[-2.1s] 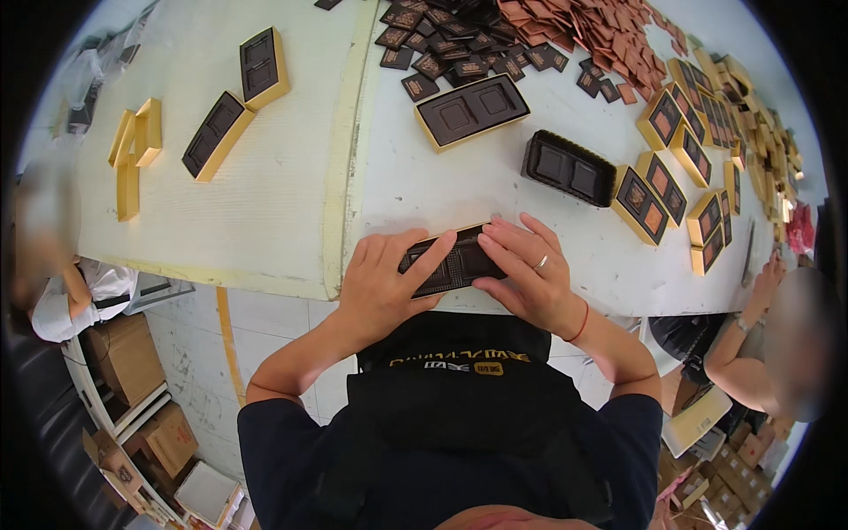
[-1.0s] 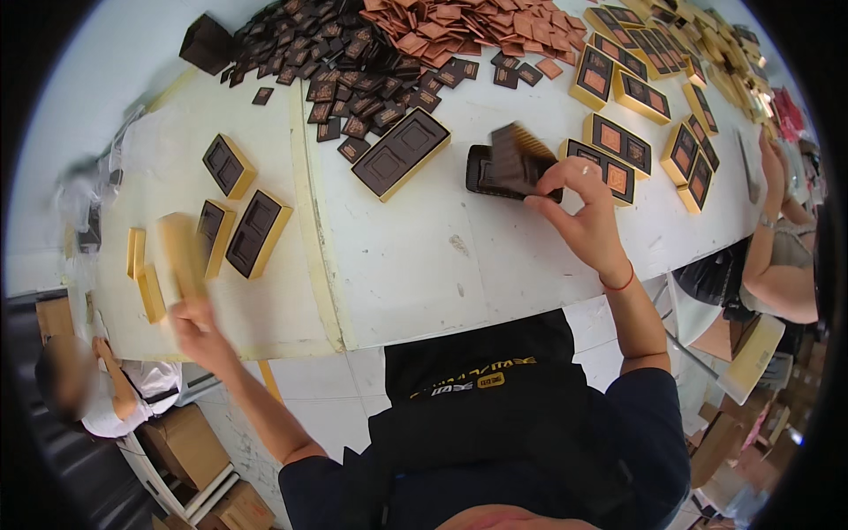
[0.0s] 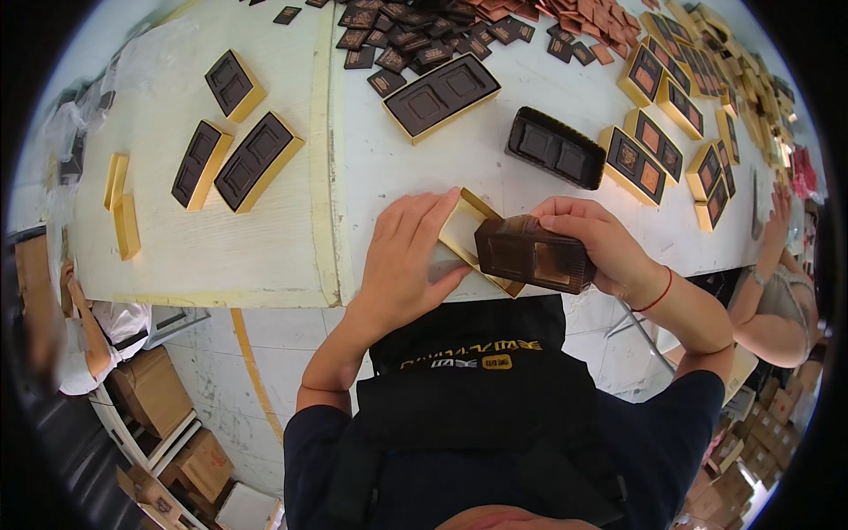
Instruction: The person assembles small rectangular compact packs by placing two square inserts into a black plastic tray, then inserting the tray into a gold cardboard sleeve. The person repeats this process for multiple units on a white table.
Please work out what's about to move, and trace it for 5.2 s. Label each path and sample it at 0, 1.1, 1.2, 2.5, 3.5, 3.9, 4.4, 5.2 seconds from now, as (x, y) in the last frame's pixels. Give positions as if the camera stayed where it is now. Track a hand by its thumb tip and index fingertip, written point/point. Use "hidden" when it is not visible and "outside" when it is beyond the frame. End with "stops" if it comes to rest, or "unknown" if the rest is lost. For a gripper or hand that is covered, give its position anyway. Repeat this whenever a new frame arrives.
gold cardboard sleeve: (477, 238) (507, 261) (503, 264) (272, 100) (365, 64) stops
black plastic tray: (534, 253) (501, 273) (489, 273) (268, 94) (335, 69) (361, 62) stops
gold cardboard sleeve: (126, 227) (126, 227) (126, 227) (126, 227) (458, 247) (504, 252) (505, 251) (507, 264)
black plastic tray: hidden hidden hidden hidden (549, 242) (523, 261) (512, 257) (508, 269)
left hand: (456, 268)/(455, 194) (498, 290)/(502, 231) (495, 289)/(498, 231) (283, 136)/(236, 86) (450, 276)/(434, 194) (467, 287)/(488, 226) (474, 294)/(494, 231) (480, 297)/(484, 241)
right hand: (543, 220)/(530, 222) (505, 266)/(516, 227) (497, 262)/(507, 220) (557, 194)/(554, 176) (577, 227)/(558, 221) (536, 224)/(537, 213) (523, 219)/(526, 200) (520, 293)/(532, 247)

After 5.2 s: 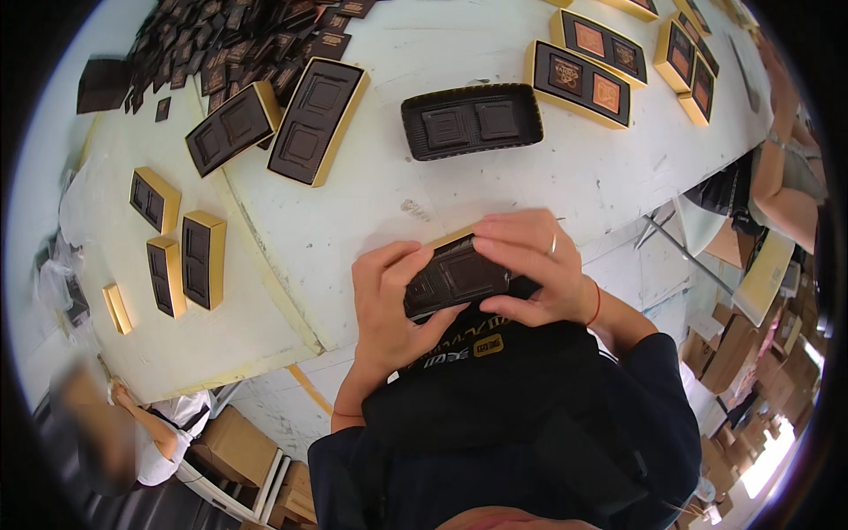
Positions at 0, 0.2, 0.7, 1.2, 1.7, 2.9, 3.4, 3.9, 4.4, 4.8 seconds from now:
gold cardboard sleeve: (454, 272) (446, 276) (446, 272) (446, 282) (398, 275) (135, 239) stops
black plastic tray: (457, 277) (445, 283) (447, 281) (445, 288) (396, 279) (128, 242) stops
gold cardboard sleeve: (118, 309) (118, 309) (118, 309) (118, 309) (118, 309) (389, 281) (447, 270) (460, 267) (455, 268) (319, 267)
black plastic tray: hidden hidden hidden hidden hidden (516, 214) (486, 267) (464, 274) (457, 273) (311, 274)
stack of black plastic trays: (472, 121) (472, 121) (472, 121) (472, 121) (472, 121) (472, 121) (472, 121) (472, 121) (472, 121) (463, 163)
left hand: (456, 297)/(426, 250) (450, 305)/(413, 264) (456, 309)/(427, 259) (436, 303)/(427, 262) (396, 301)/(376, 271) (379, 320)/(366, 317) (448, 303)/(414, 274) (460, 299)/(444, 257) (458, 303)/(446, 262) (328, 305)/(270, 285)
right hand: (485, 291)/(477, 243) (468, 310)/(466, 250) (459, 311)/(464, 261) (458, 311)/(470, 255) (517, 209)/(502, 171) (588, 165)/(572, 153) (491, 229)/(504, 227) (478, 274)/(464, 217) (479, 257)/(469, 236) (520, 216)/(504, 187)

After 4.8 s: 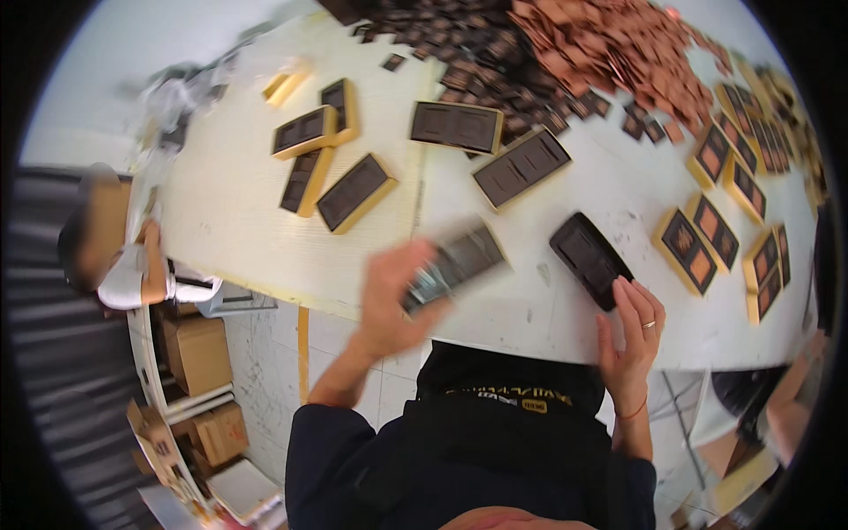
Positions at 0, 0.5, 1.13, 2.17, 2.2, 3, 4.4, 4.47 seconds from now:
gold cardboard sleeve: (454, 265) (235, 136) stops
black plastic tray: (452, 265) (231, 133) stops
gold cardboard sleeve: (285, 83) (290, 82) (395, 252) (520, 312) (520, 312) (520, 317) (422, 245) (422, 241)
black plastic tray: hidden hidden (620, 263) (566, 326) (568, 326) (518, 319) (415, 244) (416, 239)
stack of black plastic trays: (591, 260) (591, 275) (620, 281) (611, 261) (611, 261) (611, 261) (617, 267) (619, 266)
left hand: (436, 297)/(418, 251) (272, 102)/(265, 87) (364, 281)/(359, 269) (504, 335)/(516, 281) (505, 335)/(517, 281) (509, 342)/(538, 301) (425, 279)/(438, 243) (419, 268)/(426, 229)
right hand: (601, 320)/(605, 291) (613, 303)/(611, 310) (602, 304)/(629, 320) (591, 305)/(580, 307) (593, 303)/(581, 305) (527, 304)/(522, 275) (609, 308)/(616, 281) (616, 300)/(621, 276)

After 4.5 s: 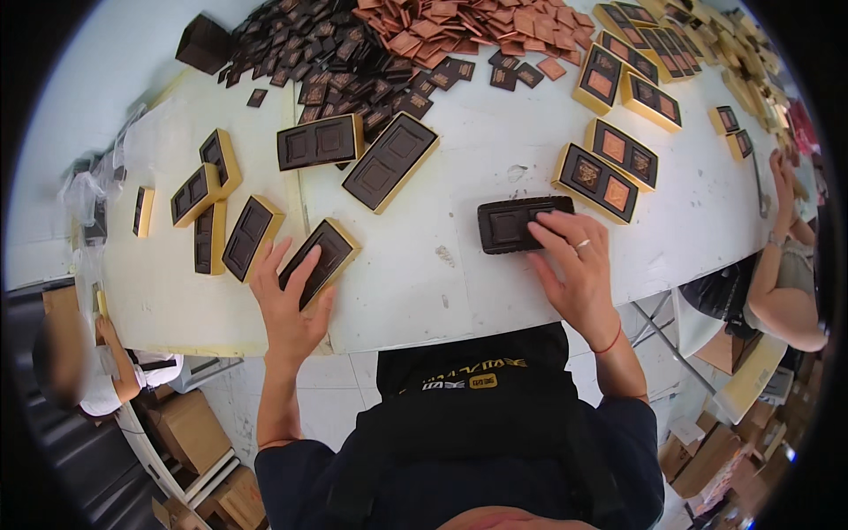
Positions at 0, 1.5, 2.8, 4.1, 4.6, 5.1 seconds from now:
gold cardboard sleeve: (319, 264) (308, 245) stops
black plastic tray: (315, 264) (306, 246) stops
stack of black plastic trays: (525, 224) (166, 207) stops
gold box with black tray: (391, 162) (391, 162) (457, 202) (451, 218) stops
dark brown square insert: hidden (505, 74) (472, 195) (474, 205) (481, 208) (476, 201)
copper square insert: hidden hidden (510, 48) (445, 229) (439, 228) (435, 233)
left hand: (330, 289)/(321, 251) (437, 251)/(440, 198) (450, 244)/(483, 206) (430, 264)/(419, 214) (428, 267)/(424, 216) (425, 275)/(436, 218)
right hand: (537, 257)/(531, 232) (498, 92)/(501, 65) (522, 58)/(517, 49) (476, 253)/(453, 240) (472, 275)/(451, 245) (465, 277)/(444, 228)

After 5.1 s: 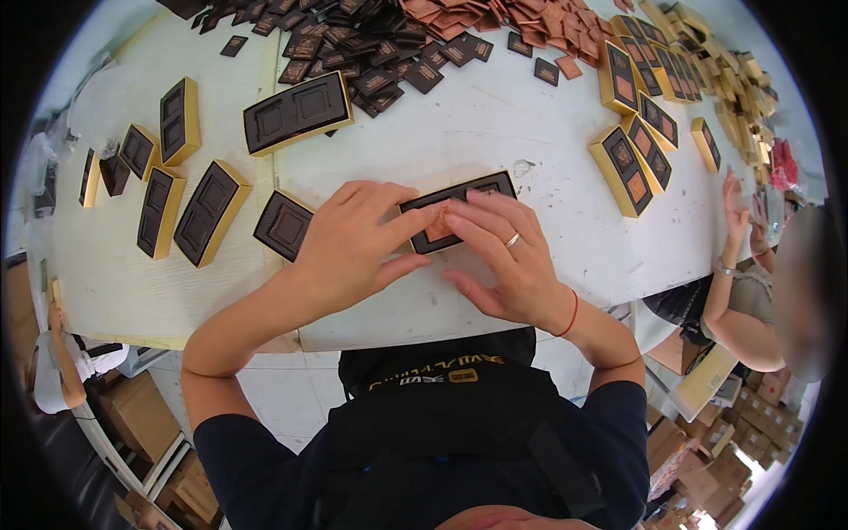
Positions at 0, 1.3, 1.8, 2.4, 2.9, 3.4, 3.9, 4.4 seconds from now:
gold cardboard sleeve: (298, 113) (298, 113) (298, 113) (298, 113) (298, 113) (298, 113) (298, 113) (410, 220)
black plastic tray: (295, 110) (295, 110) (295, 110) (295, 110) (295, 110) (295, 110) (295, 110) (410, 219)
gold cardboard sleeve: (285, 224) (452, 247) (434, 243) (457, 238) (446, 244) (440, 242) (550, 177) (609, 155)
black plastic tray: (282, 225) (452, 249) (434, 245) (457, 238) (446, 245) (440, 245) (556, 175) (616, 152)
gold box with black tray: (458, 212) (598, 157) stops
dark brown square insert: (484, 193) (612, 174) stops
copper square insert: (436, 223) (599, 137) stops
dark brown square insert: (546, 72) (451, 230) (428, 245) (426, 238) (428, 244) (428, 244) (549, 174) (607, 136)
copper square insert: (568, 66) (568, 66) (568, 66) (555, 61) (472, 245) (463, 243) (546, 207) (628, 172)
left hand: (413, 266)/(438, 207) (416, 273)/(410, 209) (414, 280)/(425, 258) (409, 270)/(429, 253) (411, 269)/(431, 253) (414, 270)/(432, 253) (290, 156)/(262, 104) (378, 256)/(371, 189)
right hand: (458, 272)/(449, 219) (462, 221)/(456, 210) (443, 246)/(441, 240) (549, 68)/(549, 62) (495, 232)/(482, 230) (494, 262)/(463, 246) (582, 214)/(577, 188) (429, 87)/(428, 60)

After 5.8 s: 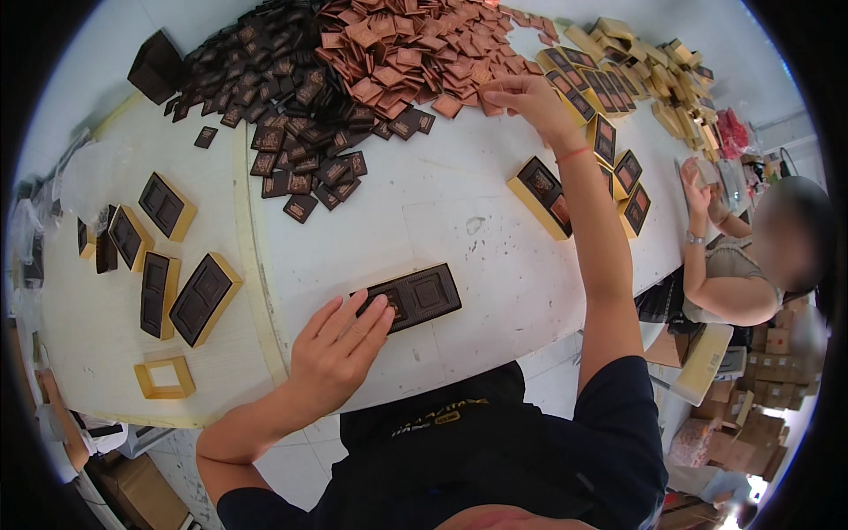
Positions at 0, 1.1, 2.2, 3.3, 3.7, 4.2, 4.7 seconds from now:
gold box with black tray: (205, 298) (205, 298) (207, 297) (381, 285) (378, 291) (389, 282) (382, 286)
gold cardboard sleeve: (405, 299) (408, 301) (534, 199) (554, 205) stops
black plastic tray: (405, 299) (408, 303) (537, 195) (560, 201) stops
dark brown square insert: (390, 307) (385, 310) (534, 195) stops
copper square insert: (492, 102) (422, 300) hidden (561, 217) stops
dark brown square insert: hidden hidden hidden (372, 256) (363, 299) (369, 287) (370, 290)
copper square insert: (448, 105) (448, 105) (448, 105) (448, 105) (448, 105) (452, 107) (420, 269)
left hand: (374, 333)/(385, 313) (376, 341)/(391, 322) (225, 313)/(191, 279) (375, 321)/(341, 249) (368, 322)/(357, 274) (360, 315)/(373, 302) (360, 319)/(374, 301)
right hand: (488, 97)/(482, 95) (447, 322)/(427, 304) (535, 220)/(537, 184) (388, 255)/(377, 242) (380, 296)/(365, 283) (440, 121)/(455, 97) (418, 283)/(406, 267)

